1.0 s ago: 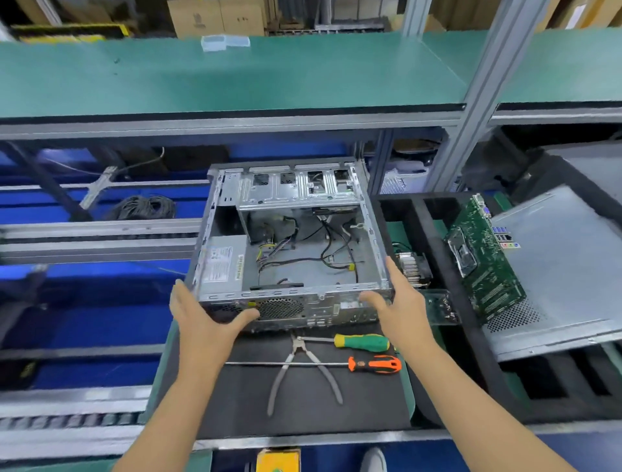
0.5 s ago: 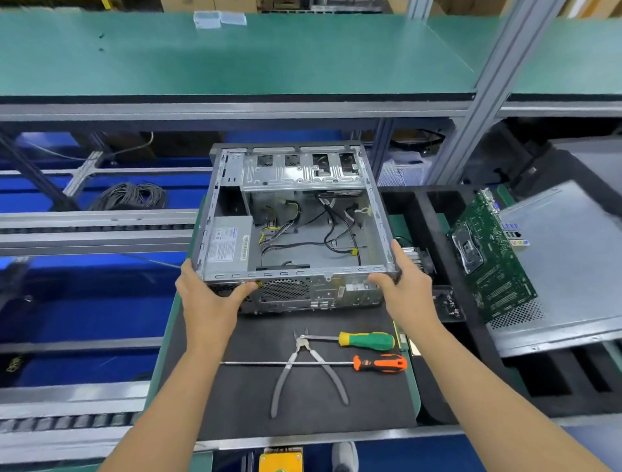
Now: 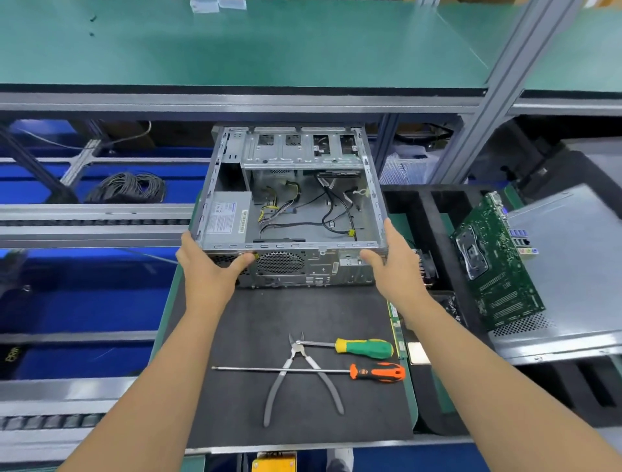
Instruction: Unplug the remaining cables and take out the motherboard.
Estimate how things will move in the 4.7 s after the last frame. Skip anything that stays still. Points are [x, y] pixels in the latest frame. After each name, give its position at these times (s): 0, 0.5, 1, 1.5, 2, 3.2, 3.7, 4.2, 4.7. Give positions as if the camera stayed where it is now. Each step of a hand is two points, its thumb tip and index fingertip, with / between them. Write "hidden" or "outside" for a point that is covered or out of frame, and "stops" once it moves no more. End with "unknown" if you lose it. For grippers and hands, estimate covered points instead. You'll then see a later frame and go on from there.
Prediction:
gray-handled pliers: [301, 371] [302, 365] [310, 356] [298, 357] [305, 377] [296, 362] [297, 359] [331, 293] [333, 289]
green and yellow screwdriver: [350, 346] [345, 348] [351, 338] [344, 359] [311, 358] [311, 356] [307, 356] [336, 301] [338, 298]
long orange and black screwdriver: [328, 371] [324, 356] [330, 339] [322, 354] [314, 346] [283, 345] [283, 362] [319, 308] [320, 305]
left hand: [253, 253]/[193, 230] [312, 388]/[283, 390] [331, 384]/[296, 346] [310, 379]/[279, 348] [320, 367]/[328, 364] [303, 341]/[318, 344] [303, 344]/[320, 345] [296, 331]/[300, 327] [286, 332]/[291, 330]
right hand: [361, 250]/[385, 218] [342, 373]/[351, 336] [347, 362]/[364, 339] [349, 384]/[344, 353] [304, 377]/[298, 356] [304, 367]/[320, 343] [305, 403]/[312, 345] [342, 326]/[345, 284] [345, 324]/[355, 297]

